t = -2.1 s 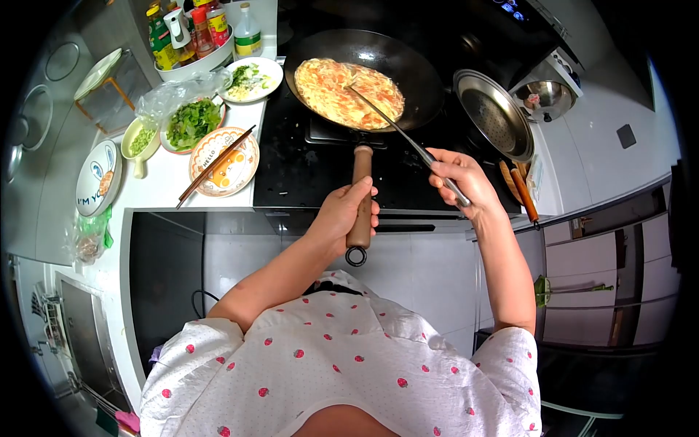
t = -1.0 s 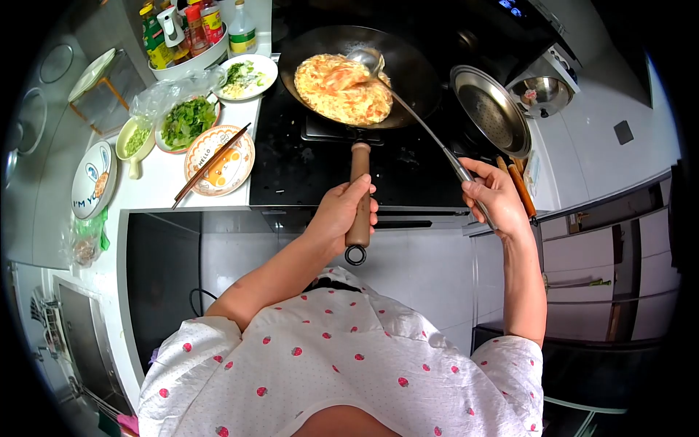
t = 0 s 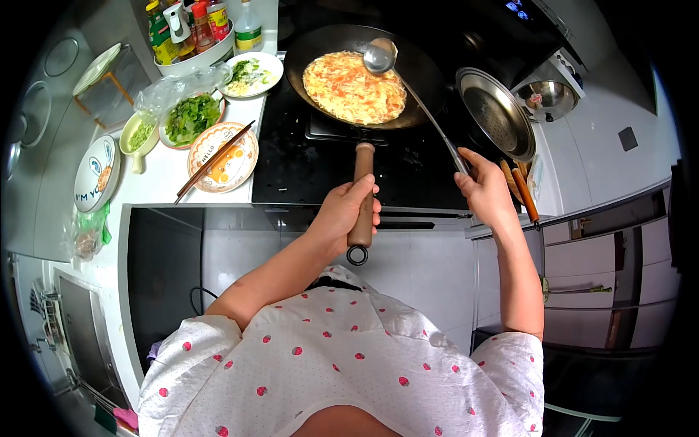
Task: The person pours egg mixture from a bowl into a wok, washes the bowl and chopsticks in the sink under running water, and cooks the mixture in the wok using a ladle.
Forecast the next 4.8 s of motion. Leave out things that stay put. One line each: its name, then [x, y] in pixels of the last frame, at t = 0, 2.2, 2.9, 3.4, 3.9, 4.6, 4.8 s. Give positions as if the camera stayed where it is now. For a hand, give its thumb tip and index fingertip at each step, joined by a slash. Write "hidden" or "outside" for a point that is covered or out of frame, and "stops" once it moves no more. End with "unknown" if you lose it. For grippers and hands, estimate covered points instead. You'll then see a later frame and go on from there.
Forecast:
long steel ladle: [428, 114] [406, 140] [433, 130] [456, 141] [421, 145] [424, 114] [415, 121]
right hand: [459, 177]/[462, 152] [447, 180]/[432, 167] [462, 184]/[460, 163] [500, 194]/[498, 171] [470, 184]/[456, 165] [461, 174]/[459, 142] [457, 183]/[452, 151]

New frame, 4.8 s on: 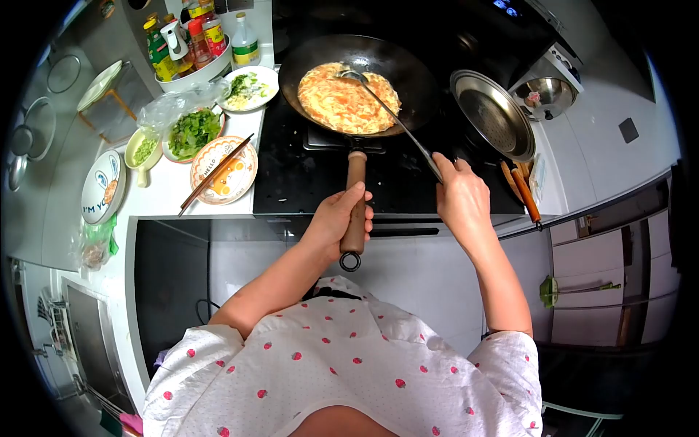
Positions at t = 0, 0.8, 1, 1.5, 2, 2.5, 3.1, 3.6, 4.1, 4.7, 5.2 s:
long steel ladle: [403, 127] [381, 118] [377, 128] [377, 129] [373, 134] stops
left hand: [362, 184]/[369, 198] [348, 205]/[360, 212] [333, 219]/[345, 221] [282, 239]/[299, 238] [195, 287]/[209, 288] [267, 345]/[280, 342] [286, 352]/[301, 350] [285, 348]/[305, 346] [288, 357]/[312, 349] [296, 351]/[315, 352] [298, 351]/[316, 349]
right hand: [450, 186]/[442, 154] [424, 193]/[416, 164] [405, 194]/[412, 167] [413, 200]/[408, 170] [234, 289]/[233, 274] [170, 304]/[185, 325] [175, 301]/[188, 323] [173, 304]/[183, 320] [176, 300]/[181, 313] [178, 300]/[191, 314] [180, 306]/[194, 319]

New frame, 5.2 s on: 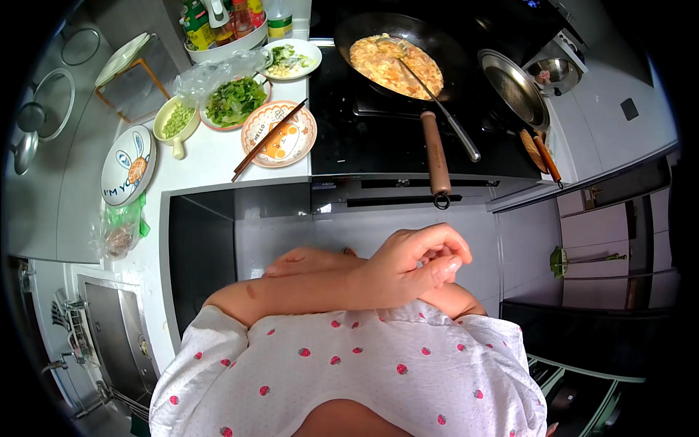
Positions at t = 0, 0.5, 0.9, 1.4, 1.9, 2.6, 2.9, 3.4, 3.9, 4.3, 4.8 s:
left hand: [454, 262]/[463, 260] [454, 266]/[461, 264] [450, 266]/[459, 264] [449, 262]/[457, 260] [450, 260]/[456, 259] [447, 244]/[453, 249] [441, 241]/[448, 247] [441, 243]/[449, 247] [444, 247]/[449, 250] [448, 249]/[451, 253] [425, 225]/[437, 227]
right hand: [265, 267]/[273, 283] [269, 268]/[274, 284] [270, 262]/[272, 280] [272, 271]/[271, 277] [274, 273]/[269, 279] [281, 249]/[277, 262] [273, 254]/[272, 280] [267, 262]/[268, 286] [267, 263]/[270, 284] [278, 251]/[281, 270] [364, 204]/[348, 206]

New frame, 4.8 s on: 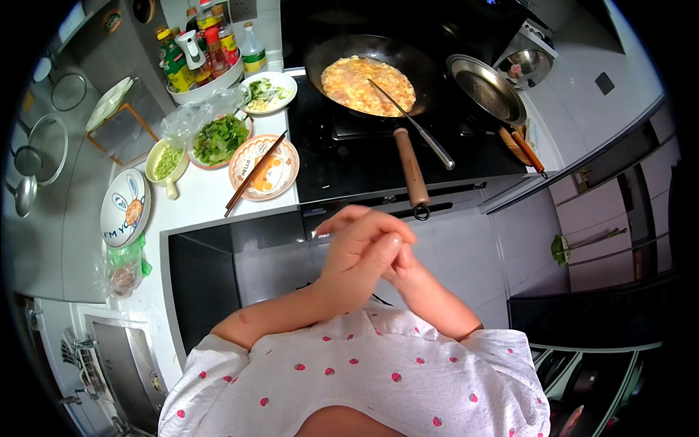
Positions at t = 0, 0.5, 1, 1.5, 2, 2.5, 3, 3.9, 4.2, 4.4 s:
long steel ladle: [406, 115] [409, 115] [420, 116] [449, 102] [428, 119] [426, 93] [406, 108] [438, 120] [420, 118] [421, 109]
left hand: [395, 238]/[408, 238] [382, 186]/[385, 182] [413, 168]/[422, 174] [414, 166]/[421, 173] [410, 166]/[416, 173] [409, 165]/[416, 172] stops
right hand: [342, 226]/[329, 229] [440, 135]/[446, 128] [440, 147]/[436, 145] [474, 150]/[475, 132] [457, 141]/[450, 141] [450, 135]/[451, 115] [429, 133]/[421, 129] [462, 152]/[461, 138] [456, 139]/[444, 136] [452, 140]/[443, 133]

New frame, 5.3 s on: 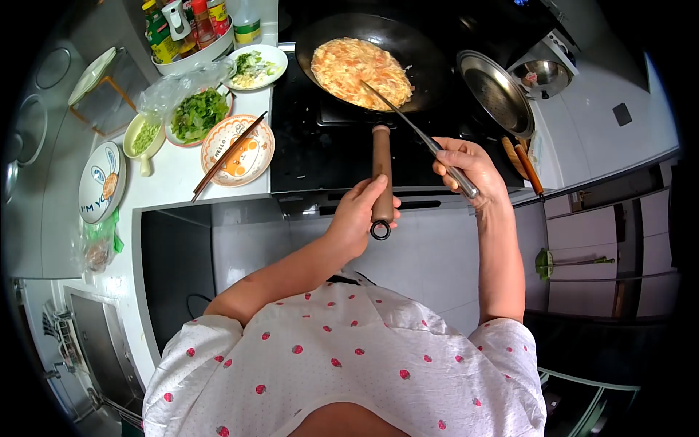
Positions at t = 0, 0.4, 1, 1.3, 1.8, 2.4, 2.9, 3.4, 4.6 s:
long steel ladle: [408, 121] [417, 113] [440, 107] [431, 117] [426, 107] [399, 104] [439, 105] [434, 124] [431, 103]
left hand: [382, 176]/[390, 185] [393, 174]/[394, 175] [393, 176]/[392, 177] [395, 175]/[392, 177] [394, 175]/[394, 175] [372, 170]/[389, 180] [364, 169]/[385, 178] stops
right hand: [440, 151]/[427, 143] [444, 162]/[438, 143] [458, 158]/[463, 134] [447, 157]/[450, 136] [452, 156]/[448, 137] [424, 143]/[418, 126] [472, 170]/[473, 145] [490, 173]/[476, 151] [466, 164]/[467, 135]

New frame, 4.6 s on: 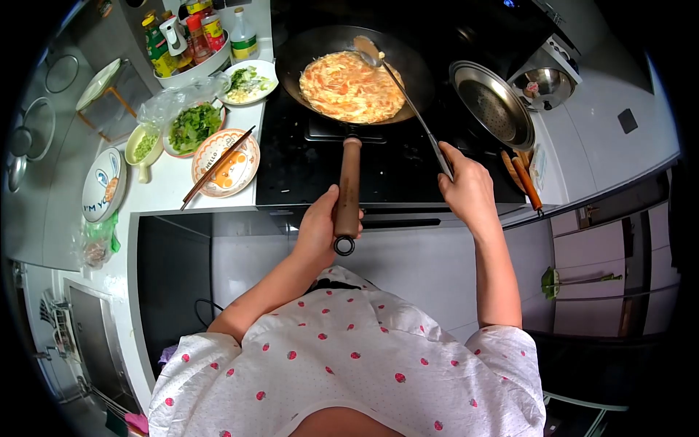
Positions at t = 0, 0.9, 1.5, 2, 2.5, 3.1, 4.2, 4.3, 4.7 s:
long steel ladle: [417, 115] [389, 121] [390, 123] [396, 130] [396, 130] [396, 130] [388, 118] [390, 115] [398, 112]
left hand: [332, 187]/[356, 193] [330, 199]/[348, 213] [310, 224]/[327, 237] [328, 277]/[322, 298] [344, 279]/[349, 285] [370, 284]/[371, 287] [312, 237]/[322, 242] [312, 232]/[323, 238] [325, 203]/[345, 216]
right hand: [445, 177]/[445, 145] [418, 179]/[424, 155] [419, 177]/[427, 163] [328, 305]/[330, 310] [349, 307]/[346, 300] [376, 299]/[372, 295] [421, 185]/[430, 159] [424, 181]/[435, 158] [413, 158]/[411, 154]

